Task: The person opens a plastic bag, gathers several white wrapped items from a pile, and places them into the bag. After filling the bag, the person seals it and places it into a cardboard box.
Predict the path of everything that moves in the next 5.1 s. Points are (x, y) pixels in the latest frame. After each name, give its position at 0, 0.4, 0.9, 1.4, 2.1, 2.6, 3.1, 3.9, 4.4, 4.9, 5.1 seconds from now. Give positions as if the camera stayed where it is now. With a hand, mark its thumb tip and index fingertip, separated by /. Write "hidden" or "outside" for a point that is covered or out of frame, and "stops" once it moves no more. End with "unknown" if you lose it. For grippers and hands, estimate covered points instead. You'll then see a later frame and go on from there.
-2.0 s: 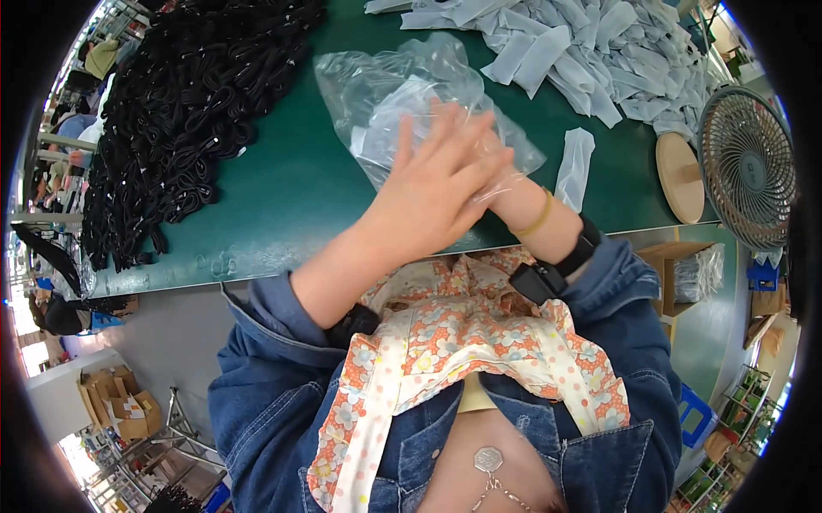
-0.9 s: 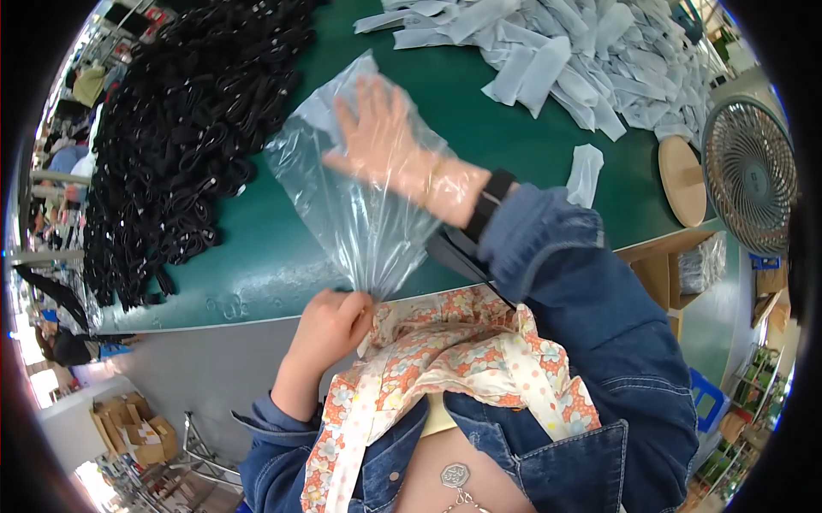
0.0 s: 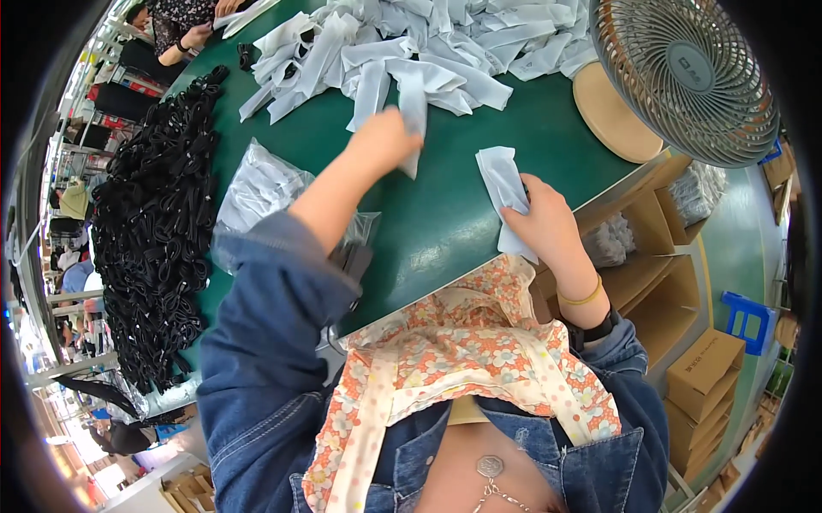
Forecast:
clear plastic bag: (276, 212) (276, 212) (276, 212) (276, 212) (276, 212) (276, 212) (276, 212) (276, 212) (276, 212) (285, 237) (283, 247)
bunch of white wrapped items: (506, 199) (423, 192) (413, 188) (420, 188) (423, 185) (416, 179) (417, 179) (415, 180) (397, 177) (420, 157) (405, 203)
left hand: (418, 140)/(395, 126) (426, 223)/(395, 192) (428, 228)/(410, 186) (434, 231)/(417, 191) (431, 232)/(428, 187) (429, 224)/(434, 186) (426, 230)/(439, 194) (424, 224)/(438, 188) (376, 253)/(382, 225) (343, 269)/(335, 240) (313, 263)/(322, 233)
right hand: (507, 211)/(523, 171) (438, 202)/(450, 165) (460, 152)/(446, 133) (484, 83)/(487, 87) (444, 204)/(442, 176) (474, 105)/(468, 81) (490, 111)/(497, 99) (486, 152)/(492, 119) (418, 220)/(414, 149) (449, 194)/(427, 134) (420, 270)/(390, 192)

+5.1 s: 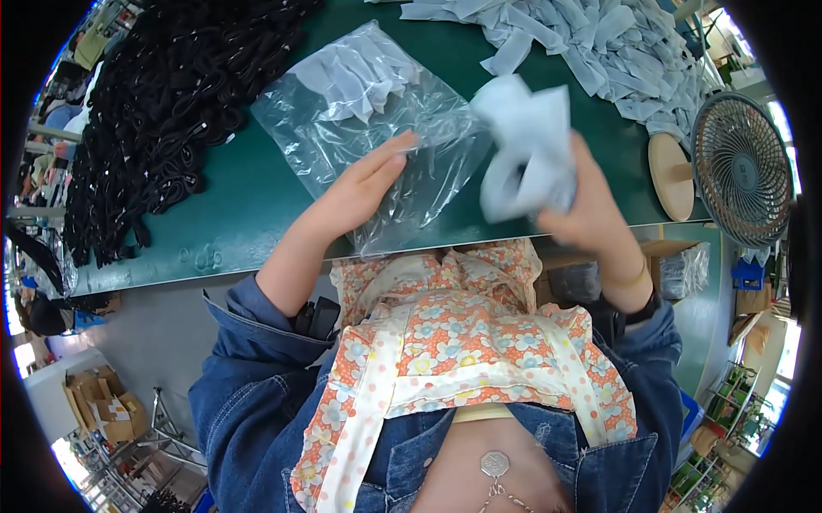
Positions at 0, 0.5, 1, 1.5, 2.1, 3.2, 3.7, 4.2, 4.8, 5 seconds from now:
clear plastic bag: (370, 132) (360, 118) (386, 124) (353, 134) (357, 127) stops
bunch of white wrapped items: (357, 71) (357, 71) (326, 78) (291, 109) (299, 99) stops
bunch of white wrapped items: (527, 151) (365, 127) (363, 90) (363, 76) stops
bunch of white wrapped items: hidden hidden hidden hidden hidden (535, 164) (550, 165) (546, 194) (500, 153) (496, 152)
heap of white wrapped items: hidden hidden hidden hidden outside (519, 72) (536, 74) stops
left hand: (402, 162)/(418, 140) (453, 182)/(459, 136) (421, 245)/(407, 246) (359, 274)/(345, 273) (246, 279)/(246, 273) (236, 250)/(241, 254) (468, 90)/(448, 68) (462, 149)/(437, 124) (484, 190)/(468, 158) (490, 175)/(480, 145)
right hand: (535, 212)/(538, 129) (404, 146)/(404, 132) (355, 158)/(347, 95) (301, 142)/(295, 88) outside (490, 102)/(485, 79) (539, 177)/(550, 149) (548, 214)/(546, 180) (506, 182)/(525, 140) (507, 207)/(509, 152)

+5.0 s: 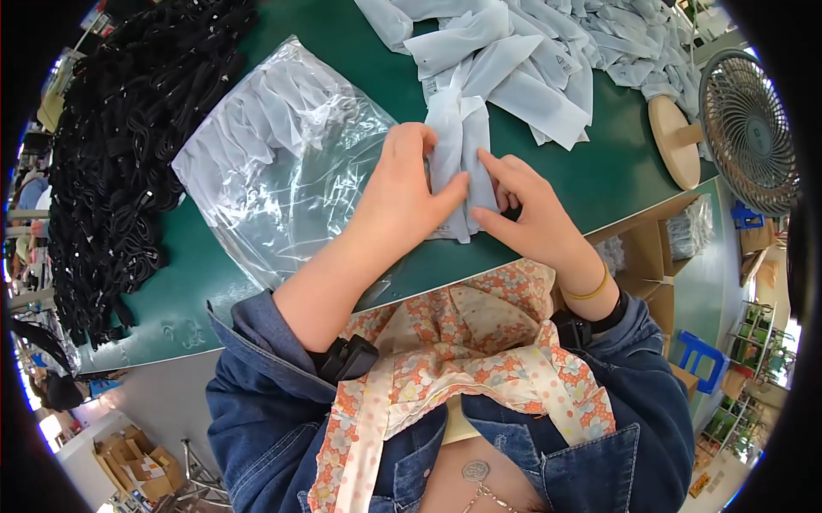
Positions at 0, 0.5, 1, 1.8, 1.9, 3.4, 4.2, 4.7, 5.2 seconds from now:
bunch of white wrapped items: (459, 160) (466, 163) (452, 159) (461, 152) (462, 153) (480, 147) (457, 164) (469, 172) (470, 170)
left hand: (456, 185)/(439, 150) (470, 197)/(478, 171) (478, 199)/(468, 171) (478, 209)/(490, 173) (478, 209)/(489, 174) (462, 183)/(448, 128) (448, 193)/(400, 156) (440, 208)/(386, 157) (463, 204)/(402, 163)
right hand: (482, 217)/(475, 152) (560, 121)/(558, 95) (510, 119)/(515, 112) (490, 95)/(480, 86) (486, 90)/(477, 83) (520, 155)/(512, 122) (461, 186)/(477, 108) (484, 190)/(494, 117) (484, 184)/(496, 113)

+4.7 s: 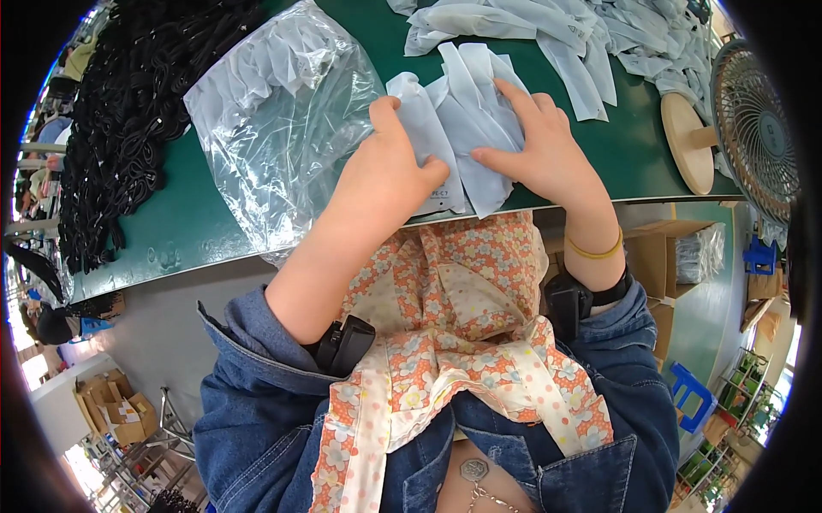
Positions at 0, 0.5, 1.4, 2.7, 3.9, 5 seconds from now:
clear plastic bag: (283, 128) (283, 128) (283, 128) (283, 128) (299, 118) (307, 100)
bunch of white wrapped items: (462, 126) (465, 124) (454, 118) (488, 158) (534, 65) (290, 71)
left hand: (432, 165)/(384, 109) (456, 164)/(401, 120) (446, 162)/(400, 115) (445, 201)/(494, 111) (315, 160)/(331, 130) (313, 211)/(296, 212)
right hand: (482, 155)/(500, 85) (484, 150)/(503, 82) (479, 145)/(504, 78) (515, 215)/(488, 125) (522, 173)/(540, 54) (260, 127)/(254, 66)

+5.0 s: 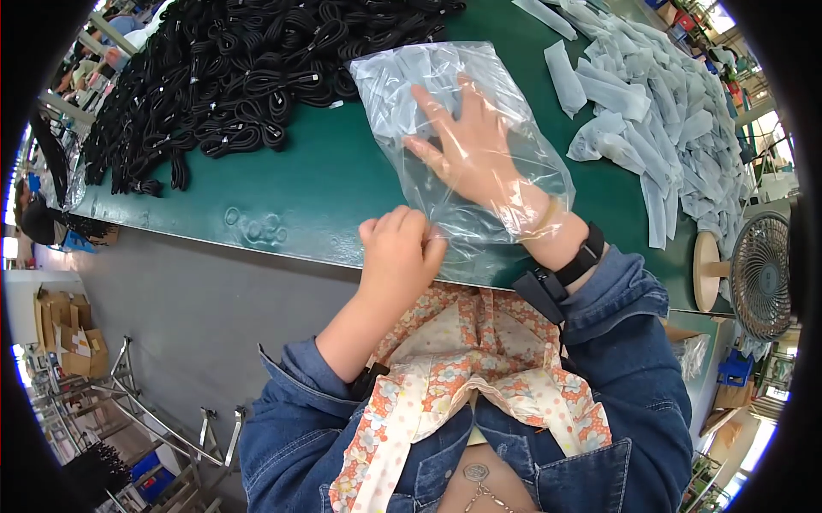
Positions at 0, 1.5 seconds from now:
clear plastic bag: (460, 141) (399, 183)
handful of white wrapped items: (610, 109) (573, 146)
left hand: (439, 239)/(425, 234) (420, 112)/(421, 85)
right hand: (411, 143)/(428, 86) (542, 132)/(546, 111)

